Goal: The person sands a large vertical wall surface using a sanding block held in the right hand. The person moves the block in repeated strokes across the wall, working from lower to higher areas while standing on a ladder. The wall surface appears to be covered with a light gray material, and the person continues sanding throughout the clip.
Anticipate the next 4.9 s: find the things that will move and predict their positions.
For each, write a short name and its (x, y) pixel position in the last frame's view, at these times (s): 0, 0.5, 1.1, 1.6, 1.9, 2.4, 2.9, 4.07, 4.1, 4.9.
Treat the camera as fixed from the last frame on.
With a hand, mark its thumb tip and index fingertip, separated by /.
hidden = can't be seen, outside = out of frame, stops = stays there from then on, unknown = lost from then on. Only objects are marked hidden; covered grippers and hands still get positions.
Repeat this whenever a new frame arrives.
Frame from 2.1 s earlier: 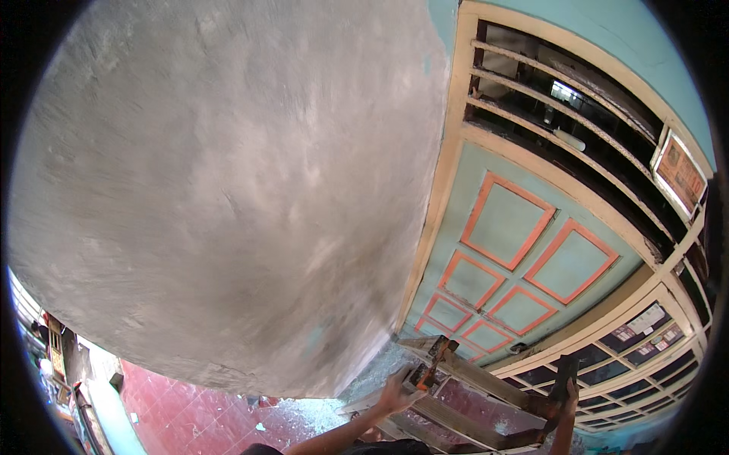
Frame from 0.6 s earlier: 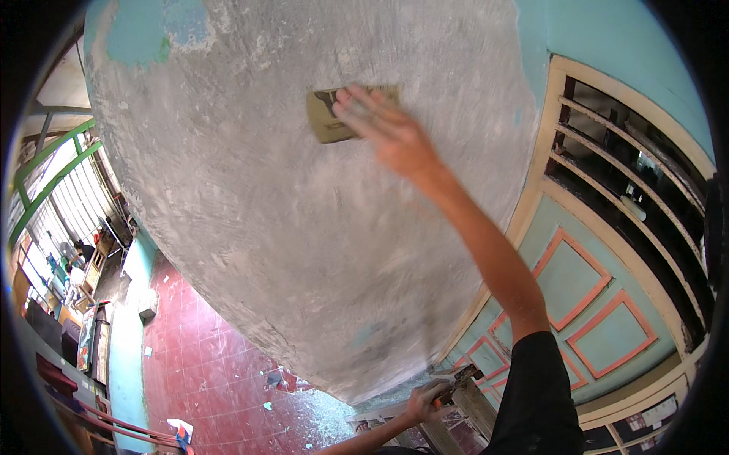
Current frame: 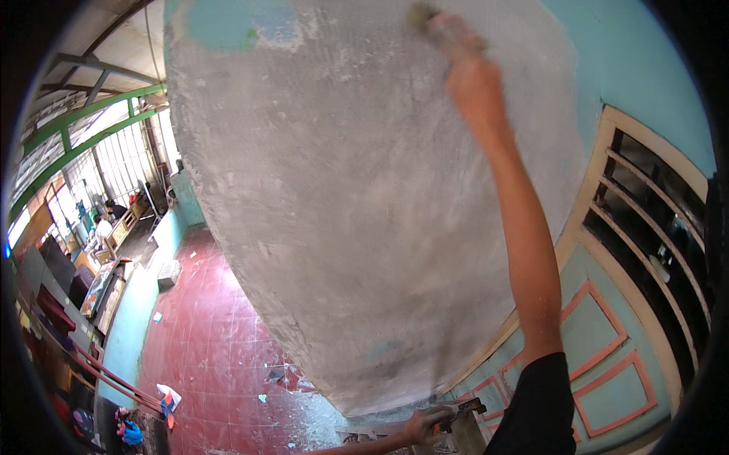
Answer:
olive-brown sandpaper piece: (445, 30) outside outside outside outside outside outside outside outside (355, 32)
right hand: (453, 63)/(430, 25) (416, 25)/outside (371, 18)/outside (348, 11)/outside (343, 10)/outside outside outside outside (451, 2)/outside (371, 51)/(338, 23)

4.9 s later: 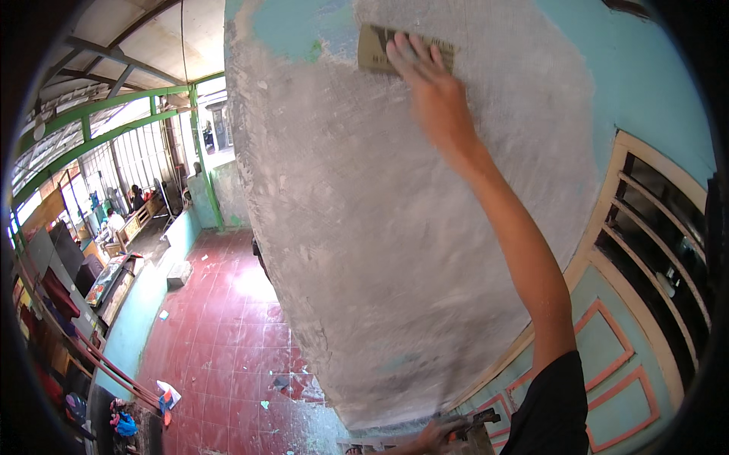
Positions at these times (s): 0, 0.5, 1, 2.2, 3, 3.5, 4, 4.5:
olive-brown sandpaper piece: (404, 53) (398, 58) (382, 226) (304, 246) (314, 101) (302, 221) (296, 191) (293, 115)
left hand: (462, 444)/(467, 425) (468, 442)/(469, 421) (470, 442)/(472, 421) (467, 440)/(480, 415) (467, 442)/(479, 420) (470, 441)/(480, 417) (464, 436)/(480, 417) (463, 434)/(471, 422)
right hand: (416, 73)/(390, 44) (411, 81)/(386, 49) (391, 233)/(368, 219) (308, 254)/(285, 244) (323, 121)/(302, 90) (309, 227)/(287, 216) (306, 196)/(274, 181) (308, 135)/(277, 110)

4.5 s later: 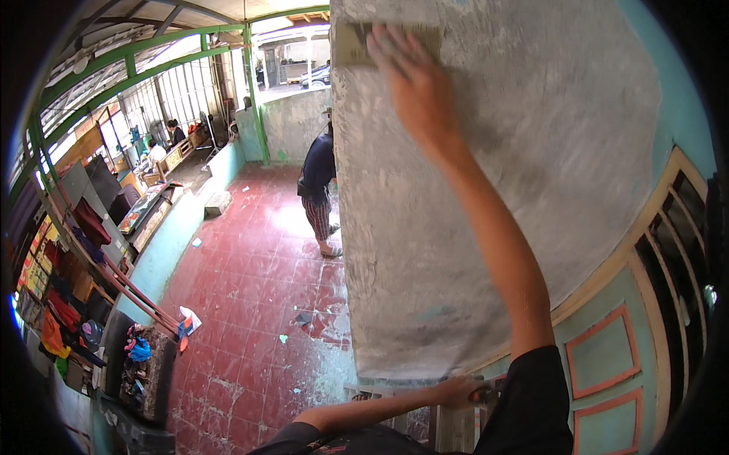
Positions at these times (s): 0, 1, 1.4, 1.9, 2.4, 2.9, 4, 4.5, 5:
olive-brown sandpaper piece: (387, 44) (452, 158) (599, 204) (451, 162) (606, 158) (525, 116) (549, 74) (536, 37) (468, 86)
left hand: (478, 399)/(488, 389) (474, 411)/(484, 388) (471, 413)/(486, 386) (461, 414)/(476, 391) (462, 413)/(474, 393) (464, 408)/(474, 390) (465, 408)/(478, 387) (471, 408)/(482, 388) (475, 407)/(488, 384)
right hand: (399, 66)/(372, 37) (440, 171)/(430, 148) (589, 208)/(599, 199) (449, 178)/(435, 163) (599, 166)/(610, 155) (523, 129)/(512, 106) (538, 98)/(539, 64) (537, 60)/(525, 25) (477, 101)/(446, 78)

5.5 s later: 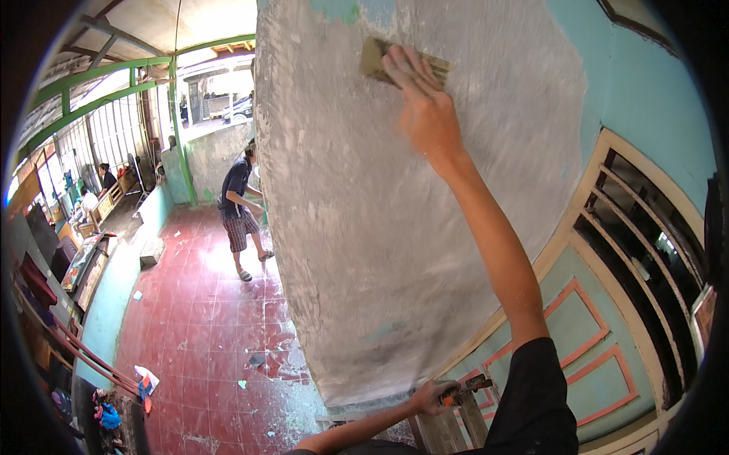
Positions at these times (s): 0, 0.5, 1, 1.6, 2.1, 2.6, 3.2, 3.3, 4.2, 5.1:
olive-brown sandpaper piece: (403, 65) (385, 59) outside (381, 22) outside (389, 7) (398, 55) (396, 34) hidden outside
right hand: (409, 88)/(386, 55) (384, 80)/(372, 50) (379, 19)/outside (376, 42)/(367, 16) outside (396, 23)/outside (397, 68)/(378, 47) (397, 49)/(378, 27) outside (397, 8)/outside

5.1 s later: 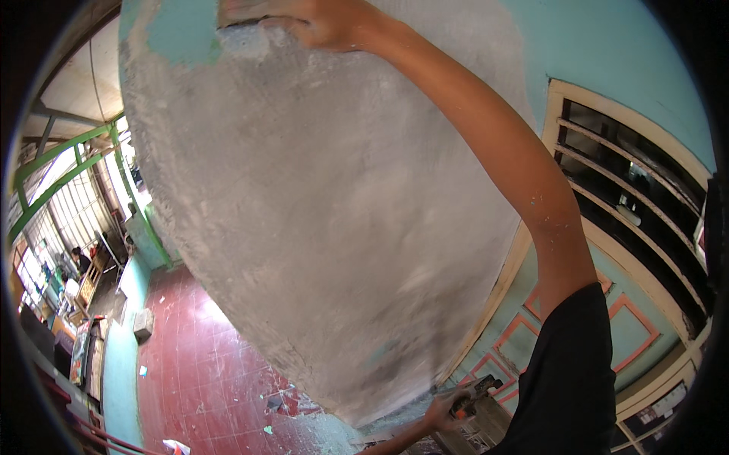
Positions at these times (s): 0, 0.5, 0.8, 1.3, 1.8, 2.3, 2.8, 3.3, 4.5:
olive-brown sandpaper piece: (245, 19) (507, 21) outside outside (479, 5) (376, 6) (521, 79) (495, 49) (473, 43)
left hand: (471, 416)/(470, 393) (466, 424)/(468, 398) (466, 426)/(468, 401) (459, 435)/(459, 410) (465, 428)/(465, 404) stops
right hand: (272, 21)/(228, 16) (504, 25)/(506, 19) (450, 3)/outside (422, 3)/outside (471, 12)/outside (356, 21)/outside (516, 88)/(517, 81) (493, 69)/(492, 51) (475, 63)/(477, 41)

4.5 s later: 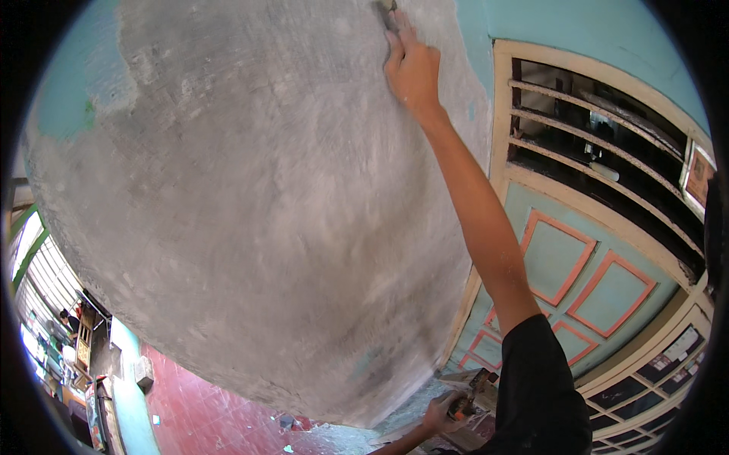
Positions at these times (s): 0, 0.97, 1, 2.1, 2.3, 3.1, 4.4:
olive-brown sandpaper piece: (390, 16) (367, 105) (364, 86) (389, 139) (380, 179) (329, 274) (260, 81)
left hand: (469, 416)/(464, 395) (470, 421)/(466, 398) (470, 421)/(466, 398) (475, 414)/(469, 390) (475, 413)/(472, 391) (477, 414)/(476, 385) (472, 408)/(469, 381)
right hand: (396, 37)/(395, 13) (373, 124)/(355, 95) (372, 111)/(355, 81) (393, 165)/(395, 138) (378, 205)/(379, 177) (336, 281)/(313, 274) (274, 112)/(240, 84)

